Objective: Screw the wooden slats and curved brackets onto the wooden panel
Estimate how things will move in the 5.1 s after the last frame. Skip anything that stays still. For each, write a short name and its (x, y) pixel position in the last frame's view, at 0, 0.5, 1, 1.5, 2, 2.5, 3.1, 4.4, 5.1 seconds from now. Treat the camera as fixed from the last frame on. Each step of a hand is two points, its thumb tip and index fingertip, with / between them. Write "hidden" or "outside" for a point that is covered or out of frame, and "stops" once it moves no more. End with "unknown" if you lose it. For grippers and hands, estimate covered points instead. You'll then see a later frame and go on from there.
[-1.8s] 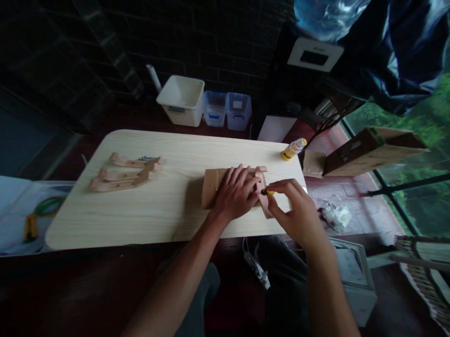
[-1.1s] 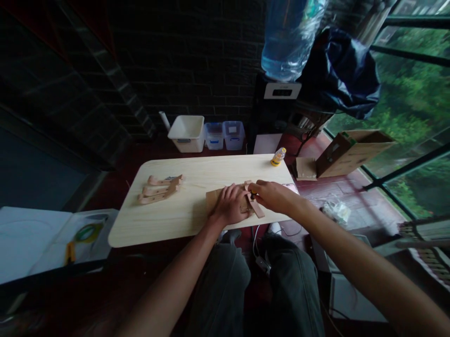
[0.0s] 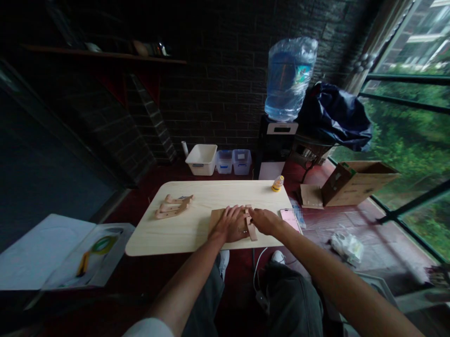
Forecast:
left hand: (250, 236)/(249, 216) (251, 235)/(248, 215) (250, 236)/(246, 211) (249, 239)/(246, 212) (249, 238)/(246, 211) (246, 235)/(246, 211) (247, 220)/(246, 210) stops

